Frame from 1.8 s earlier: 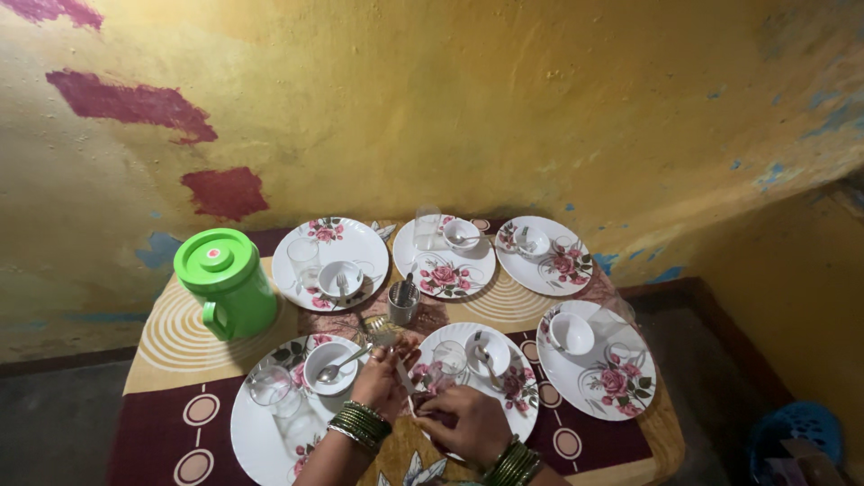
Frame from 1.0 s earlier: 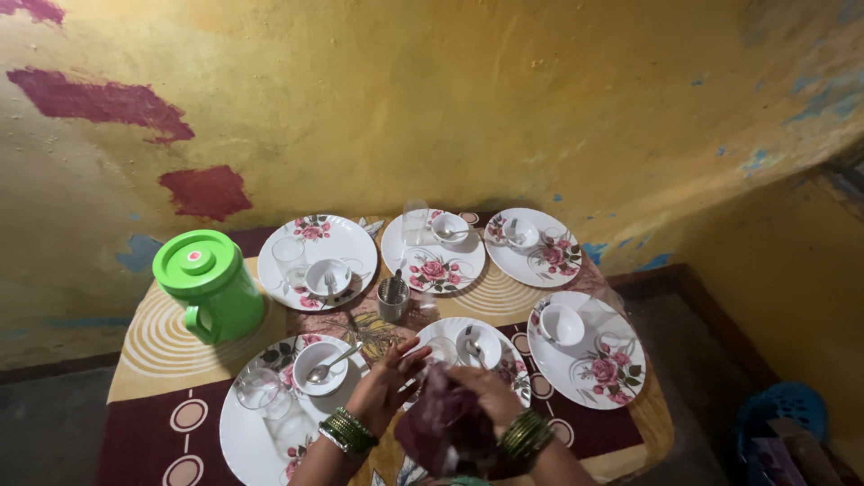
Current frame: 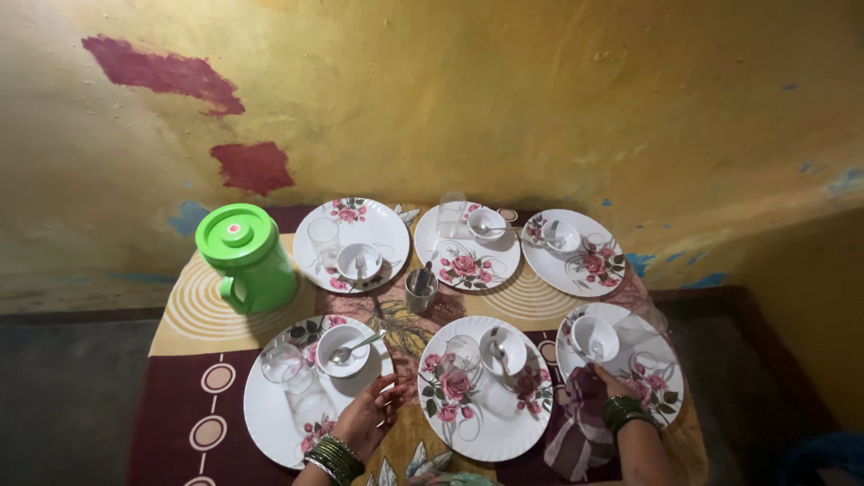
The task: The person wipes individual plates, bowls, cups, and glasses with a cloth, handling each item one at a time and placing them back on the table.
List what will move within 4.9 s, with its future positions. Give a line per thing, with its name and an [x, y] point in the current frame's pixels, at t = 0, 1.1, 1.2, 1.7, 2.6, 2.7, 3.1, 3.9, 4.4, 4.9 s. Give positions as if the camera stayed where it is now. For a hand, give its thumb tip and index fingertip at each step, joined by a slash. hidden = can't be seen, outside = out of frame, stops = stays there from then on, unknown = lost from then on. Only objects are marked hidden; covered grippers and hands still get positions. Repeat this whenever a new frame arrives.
maroon checked cloth: [581, 425] [548, 419] [541, 419] [442, 358] [460, 395] [459, 394] [444, 336] [449, 334] [450, 333] [431, 339]
clear drinking glass: [462, 358] [467, 355] [461, 355] [420, 378] [449, 399] [443, 384] [425, 372] [422, 368] [421, 372] [417, 383]
left hand: [380, 379]/[398, 378] [457, 369]/[458, 369] [451, 369]/[454, 372] [440, 391]/[443, 374] [428, 375]/[438, 349] [422, 357]/[425, 324] [427, 336]/[433, 321] [401, 335]/[412, 318] [425, 334]/[436, 320] [405, 338]/[439, 327]
right hand: [591, 353]/[579, 367] [602, 396]/[577, 387] [583, 402]/[573, 385] [437, 413]/[437, 380] [476, 361]/[462, 369] [470, 363]/[464, 366] [446, 379]/[445, 347] [450, 365]/[448, 335] [451, 366]/[450, 341] [430, 385]/[435, 357]

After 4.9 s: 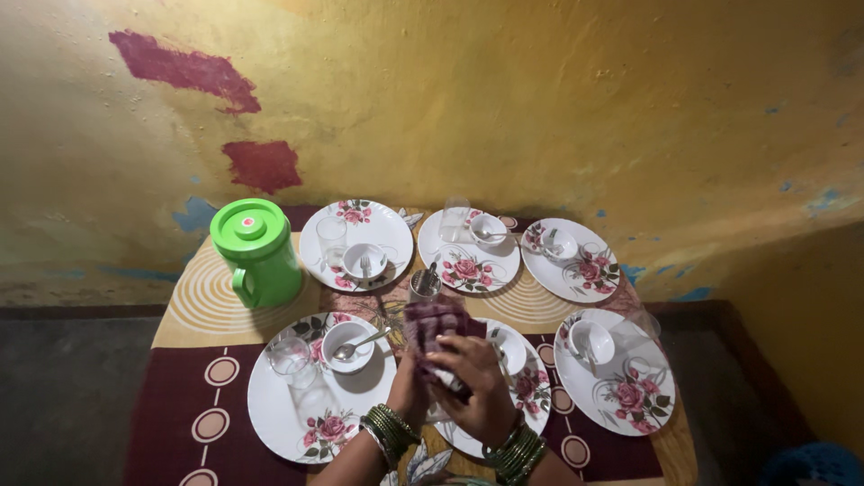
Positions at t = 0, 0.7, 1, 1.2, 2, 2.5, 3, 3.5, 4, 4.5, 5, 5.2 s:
maroon checked cloth: [439, 335] [461, 370] [462, 377] [465, 377] [466, 368] [494, 364] [477, 355] [480, 362] [477, 377] [467, 364] [467, 358] [484, 361]
clear drinking glass: [427, 375] [445, 372] [420, 359] [449, 383] [401, 367] [393, 385] [373, 389] [385, 397] [401, 401] [431, 382] stops
left hand: [410, 336]/[442, 328] [408, 330]/[429, 333] [384, 321]/[419, 317] [432, 341]/[456, 338] [369, 325]/[421, 312] [368, 353]/[433, 337] [358, 349]/[409, 334] [402, 369]/[420, 345] [409, 355]/[433, 368] [399, 338]/[450, 343] [420, 344]/[475, 349] [416, 340]/[453, 341]
right hand: [437, 380]/[443, 351] [464, 354]/[458, 339] [494, 343]/[471, 344] [488, 344]/[470, 342] [495, 388]/[493, 366] [568, 308]/[521, 318] [528, 346]/[536, 304] [537, 364]/[528, 332] [524, 333]/[534, 324] [472, 365]/[479, 341] [480, 356]/[470, 344] [503, 347]/[481, 337]

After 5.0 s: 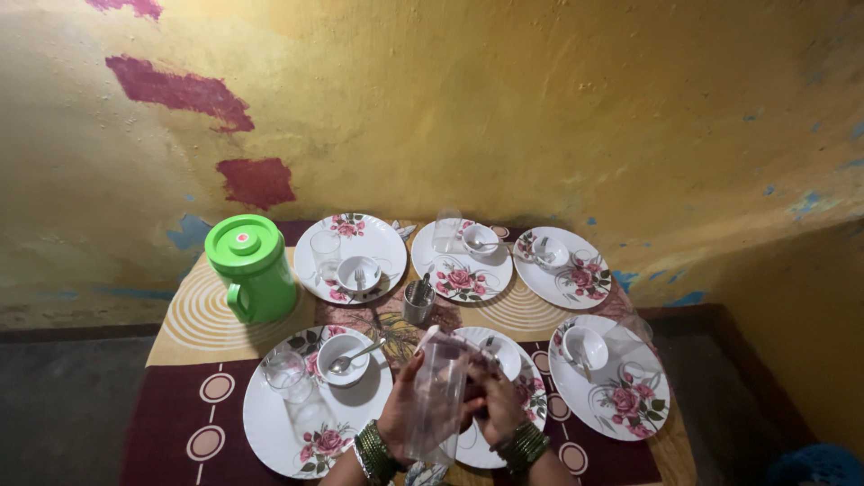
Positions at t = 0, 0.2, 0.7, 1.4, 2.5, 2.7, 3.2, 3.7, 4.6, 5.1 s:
maroon checked cloth: [462, 367] [479, 370] [443, 372] [456, 370] [465, 360] [465, 363] [467, 362] [437, 385] [444, 369] [462, 369]
clear drinking glass: [435, 398] [429, 398] [426, 368] [427, 373] [436, 377] [442, 377] [438, 379] [400, 356] [425, 372] [429, 375]
left hand: [414, 354]/[469, 358] [410, 351]/[448, 351] [395, 340]/[419, 334] [388, 348]/[400, 326] [411, 343]/[424, 337] [407, 346]/[424, 338] [421, 345]/[430, 335] [360, 344]/[414, 341] [397, 340]/[427, 334] [442, 401]/[431, 332]
right hand: [475, 365]/[465, 353] [497, 355]/[475, 346] [451, 387]/[441, 355] [447, 385]/[447, 338] [466, 375]/[459, 341] [466, 374]/[457, 345] [463, 376]/[458, 336] [442, 411]/[434, 389] [459, 388]/[450, 360] [464, 394]/[467, 361]

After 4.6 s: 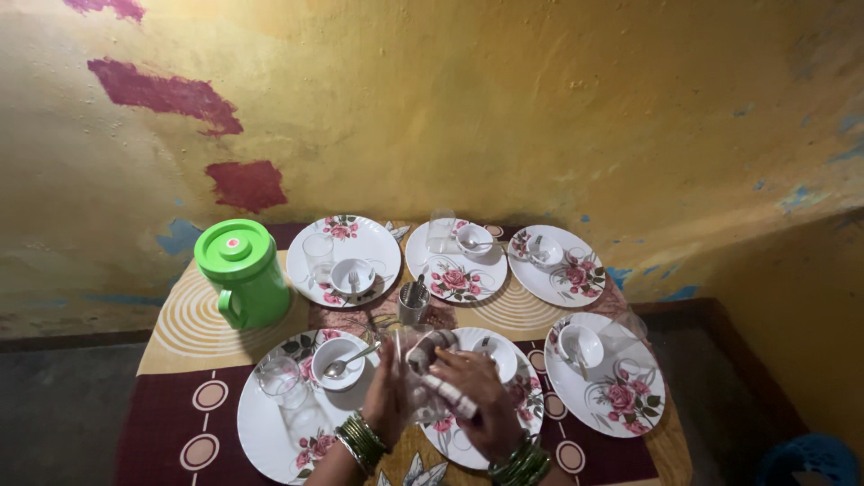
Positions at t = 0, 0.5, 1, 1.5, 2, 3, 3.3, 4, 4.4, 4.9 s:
maroon checked cloth: [437, 371] [455, 371] [481, 387] [482, 389] [487, 388] [468, 368] [482, 363] [532, 367] [606, 380] [560, 431]
clear drinking glass: [419, 374] [423, 378] [440, 396] [424, 360] [430, 361] [428, 362] [438, 363] [424, 366] [430, 367] [453, 363]
left hand: [390, 343]/[420, 336] [436, 403]/[424, 334] [438, 426]/[444, 363] [409, 349]/[407, 343] [426, 365]/[402, 327] [423, 358]/[423, 348] [417, 354]/[407, 333] [439, 384]/[412, 339] [443, 387]/[424, 344] [454, 383]/[444, 342]
right hand: [453, 389]/[443, 362] [458, 395]/[461, 363] [470, 412]/[473, 385] [473, 387]/[465, 365] [471, 377]/[464, 368] [456, 381]/[459, 344] [470, 366]/[460, 348] [537, 362]/[543, 346] [618, 373]/[634, 383] [565, 429]/[571, 422]

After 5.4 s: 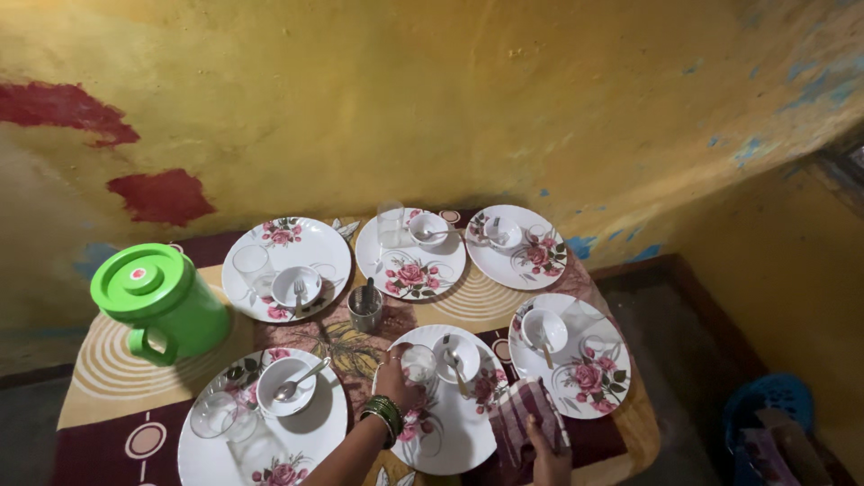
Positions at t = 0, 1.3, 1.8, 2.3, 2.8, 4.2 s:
maroon checked cloth: [527, 421] [615, 353] [539, 360] [580, 351] [572, 399] [596, 354]
left hand: [418, 388]/[409, 347] [385, 476]/[377, 454] outside/[386, 469] outside/[394, 480] outside/[405, 481] outside
right hand: [530, 419]/[532, 416] [619, 346]/[640, 349] [549, 349]/[543, 329] [562, 312]/[571, 315] [537, 367]/[557, 374] [591, 334]/[592, 322]

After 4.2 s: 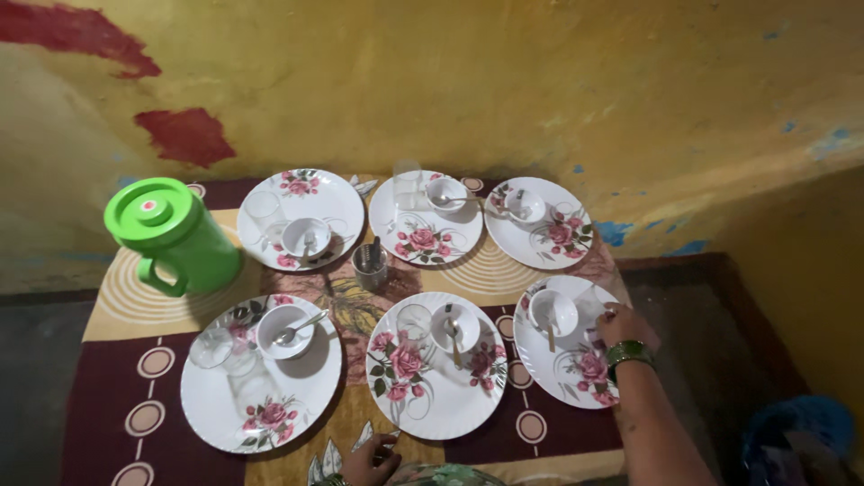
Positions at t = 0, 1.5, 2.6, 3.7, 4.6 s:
maroon checked cloth: [603, 337] [398, 322] [374, 319] [366, 308] [375, 277]
clear drinking glass: [598, 311] [373, 297] [351, 316] [339, 317] [349, 288]
left hand: [402, 457]/[395, 438] [396, 318]/[370, 290] [351, 318]/[356, 297] [332, 307]/[350, 287] [338, 277]/[363, 273]
right hand: [600, 317]/[604, 304] [391, 340]/[391, 311] [382, 334]/[382, 285] [371, 341]/[365, 297] [374, 303]/[372, 261]

